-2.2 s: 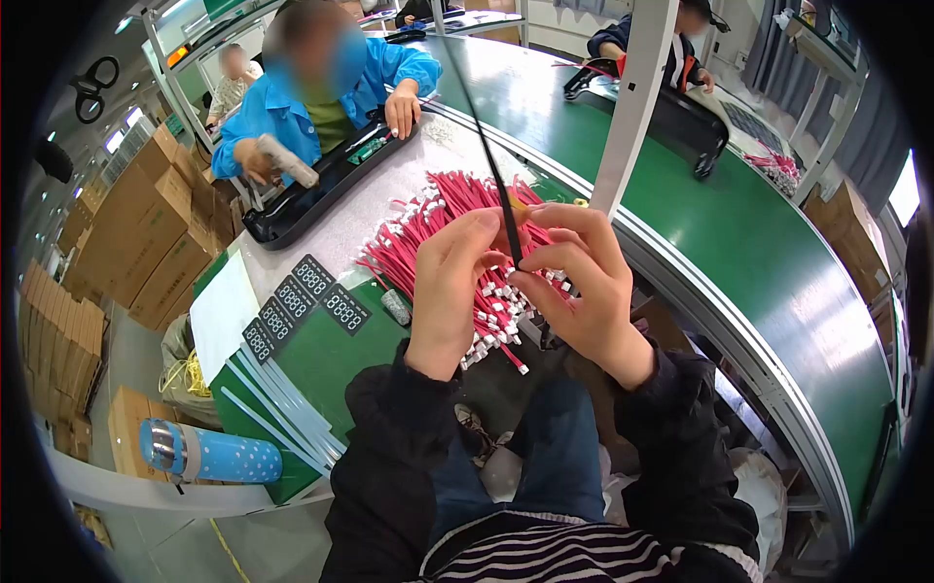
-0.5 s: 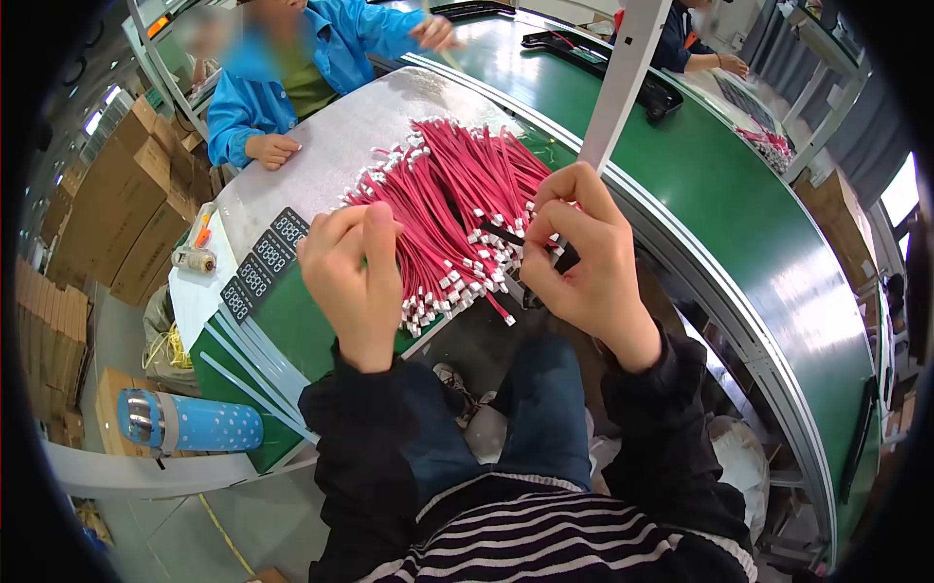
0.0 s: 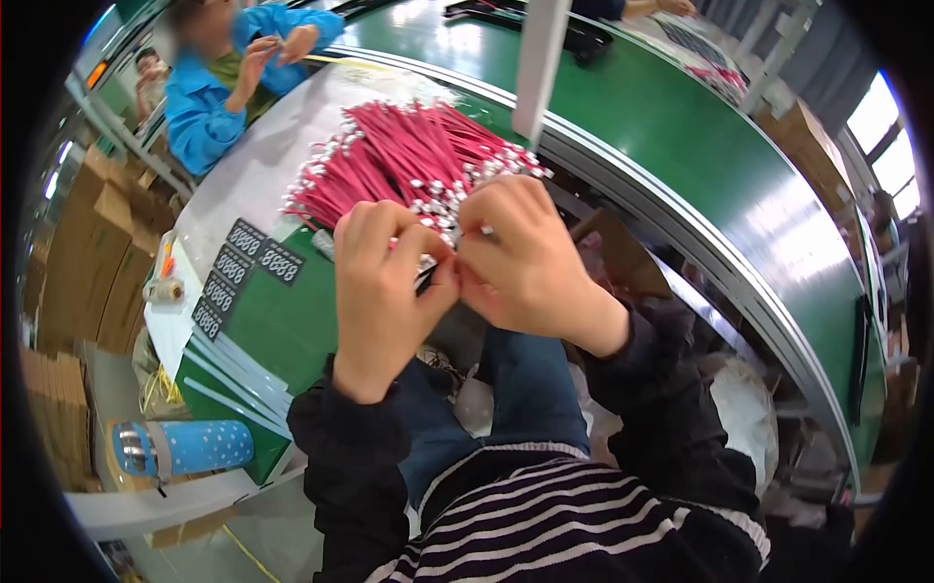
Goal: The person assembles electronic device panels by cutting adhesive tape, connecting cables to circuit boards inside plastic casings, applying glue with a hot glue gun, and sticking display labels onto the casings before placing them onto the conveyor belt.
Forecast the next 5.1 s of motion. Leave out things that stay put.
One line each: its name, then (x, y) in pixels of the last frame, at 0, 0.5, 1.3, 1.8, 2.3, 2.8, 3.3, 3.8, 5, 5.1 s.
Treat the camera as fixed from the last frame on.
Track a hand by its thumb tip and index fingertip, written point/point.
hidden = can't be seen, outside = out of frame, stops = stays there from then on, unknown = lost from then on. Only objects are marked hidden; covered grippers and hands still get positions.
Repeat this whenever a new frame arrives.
black plastic casing with circuit board: (858, 354) (858, 354) (858, 354) (858, 354) (859, 345) (855, 357) (752, 354) (501, 463) (465, 455) (467, 456)
left hand: (437, 263)/(442, 249) (562, 303)/(524, 244) (619, 373)/(616, 356) (560, 367)/(530, 328) (544, 380)/(516, 347) (725, 347)/(709, 313) (696, 340)/(700, 279) (416, 447)/(417, 380) (401, 429)/(367, 412) (401, 429)/(369, 413)
right hand: (466, 267)/(468, 259) (579, 329)/(560, 292) (633, 380)/(644, 371) (832, 337)/(857, 335) (845, 368)/(865, 374) (832, 323)/(852, 295) (721, 480)/(745, 472) (557, 476)/(528, 474) (447, 438)/(445, 427) (448, 438)/(446, 426)

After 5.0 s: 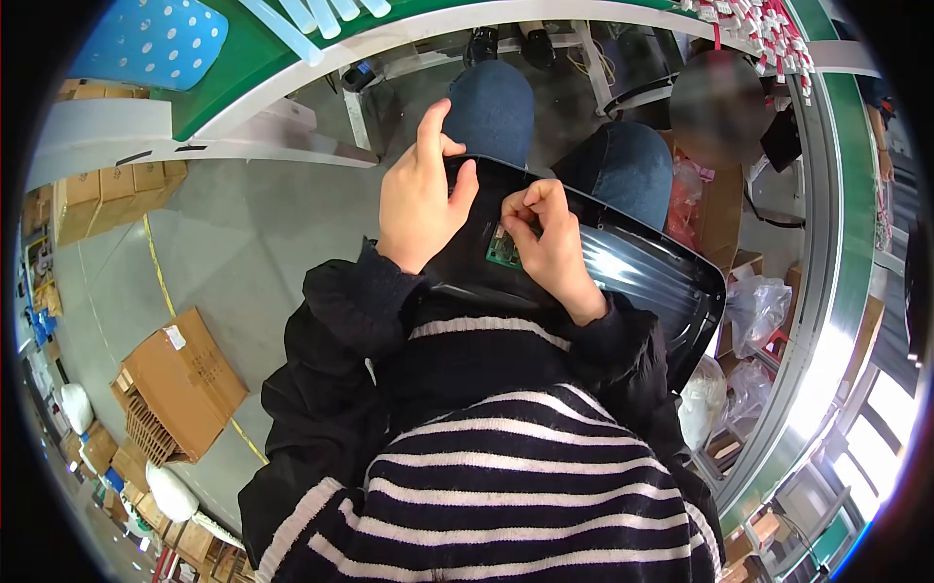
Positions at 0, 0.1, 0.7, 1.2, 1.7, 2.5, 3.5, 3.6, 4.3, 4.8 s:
black plastic casing with circuit board: (562, 265) (563, 268) (556, 265) (563, 271) (584, 277) (589, 284) (592, 286) (593, 288) (615, 291) (615, 291)
left hand: (467, 162)/(447, 101) (467, 162)/(449, 104) (469, 164)/(455, 107) (477, 170)/(465, 111) (509, 169)/(498, 103) (544, 193)/(553, 167) (555, 284)/(595, 233) (556, 288)/(599, 238) (598, 285)/(610, 227) (596, 278)/(598, 215)
right hand: (509, 219)/(530, 203) (511, 219)/(532, 203) (518, 220)/(509, 208) (561, 168)/(607, 155) (660, 83)/(686, 71) (628, 201)/(657, 199) (624, 253)/(629, 243) (628, 258)/(619, 256) (626, 279)/(613, 293) (650, 269)/(642, 264)

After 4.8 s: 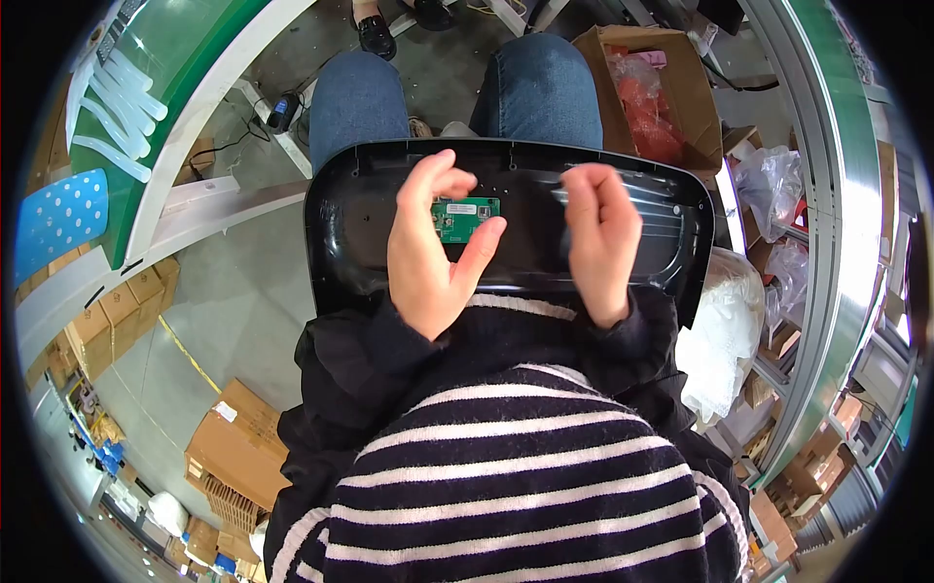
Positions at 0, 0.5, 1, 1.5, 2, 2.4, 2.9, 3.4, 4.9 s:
black plastic casing with circuit board: (511, 226) (518, 226) (513, 225) (515, 225) (516, 225) (514, 227) (513, 225) (511, 233) (486, 219)
left hand: (491, 220)/(442, 153) (493, 244)/(473, 159) (489, 246)/(479, 161) (482, 244)/(487, 167) (479, 244)/(486, 171) (480, 245)/(486, 173) (480, 244)/(482, 167) (447, 233)/(444, 169) (419, 226)/(400, 174)
right hand: (561, 182)/(555, 181) (547, 183)/(544, 172) (519, 181)/(534, 147) (514, 184)/(518, 181) (520, 175)/(533, 171) (534, 220)/(525, 188) (529, 235)/(517, 194) (515, 218)/(501, 190) (422, 165)/(425, 156)

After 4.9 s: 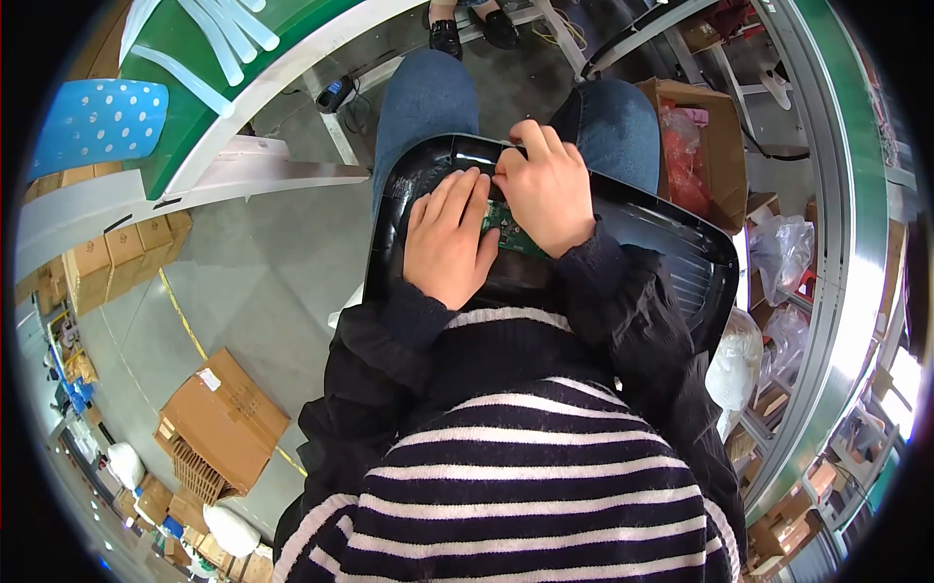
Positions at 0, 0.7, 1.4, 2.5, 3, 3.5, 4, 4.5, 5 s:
black plastic casing with circuit board: (552, 240) (569, 244) (569, 254) (576, 252) (576, 252) (573, 249) (575, 249) (578, 252) (594, 257)
red cable with white connectors: hidden hidden hidden (513, 284) (378, 253) (366, 174) (366, 164) (371, 179) (394, 135)
left hand: (490, 233)/(486, 180) (489, 241)/(497, 193) (484, 226)/(505, 184) (505, 294)/(508, 280) (500, 278)/(511, 264) (470, 211)/(473, 203) (471, 212)/(471, 208) (473, 215)/(471, 212) (501, 213)/(533, 206)

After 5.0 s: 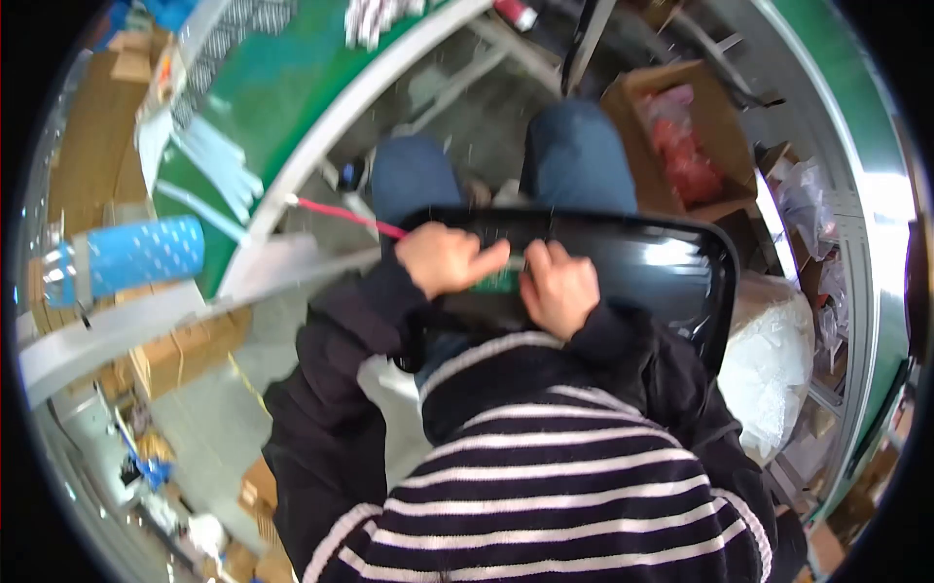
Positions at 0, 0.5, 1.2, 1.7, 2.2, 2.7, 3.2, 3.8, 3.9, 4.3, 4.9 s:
black plastic casing with circuit board: (569, 277) (597, 279) (823, 232) hidden (810, 4) (810, 4) (810, 4) hidden hidden hidden hidden
red cable with white connectors: (372, 223) (374, 244) (810, 69) hidden hidden hidden hidden hidden hidden hidden hidden
left hand: (477, 260)/(501, 248) (464, 271)/(468, 223) (553, 410)/(546, 441) (555, 302)/(569, 275) (565, 250)/(582, 217) (247, 138)/(244, 108) unknown
right hand: (527, 275)/(536, 265) (752, 258)/(778, 249) (850, 404)/(846, 383) (855, 72)/(864, 86) unknown

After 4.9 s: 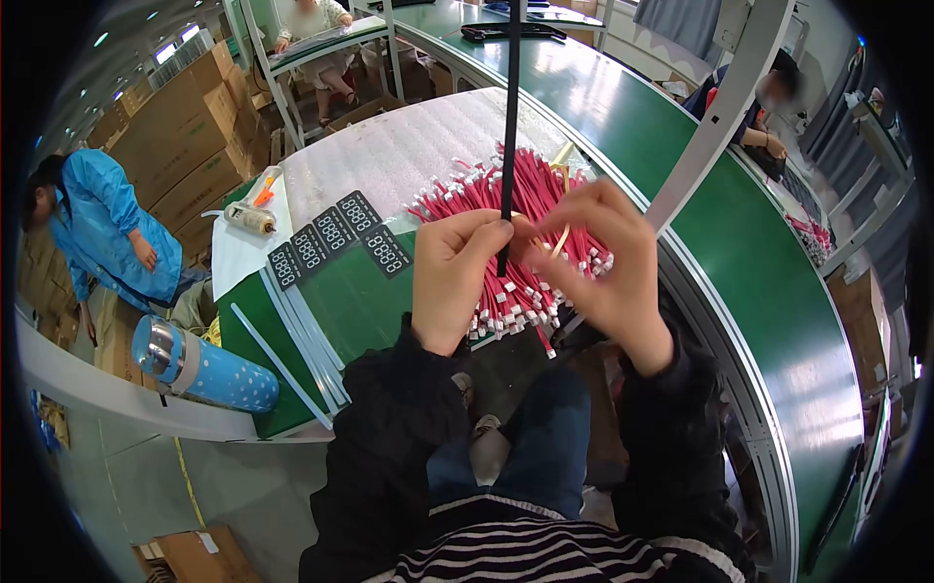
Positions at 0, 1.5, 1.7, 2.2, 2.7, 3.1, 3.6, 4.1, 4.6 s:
black plastic casing with circuit board: (833, 506) (833, 506) (833, 506) (833, 506) (842, 488) (837, 499) (760, 506) (505, 501) (478, 481)
long black adhesive tape strip: (511, 131) (574, 141) (574, 141) hidden hidden hidden hidden hidden hidden
left hand: (505, 219)/(529, 226) (467, 304)/(466, 287) (482, 328)/(485, 314) (504, 355)/(505, 324) (551, 427)/(536, 381) (758, 440)/(752, 421) (693, 455)/(697, 401) (439, 447)/(441, 403) (427, 453)/(415, 426)
right hand: (528, 279)/(547, 252) (511, 322)/(516, 309) (523, 329)/(524, 319) (739, 405)/(751, 374) (819, 513)/(840, 498) (794, 455)/(830, 428) (711, 531)/(730, 508) (529, 533)/(512, 518) (455, 463)/(439, 450)

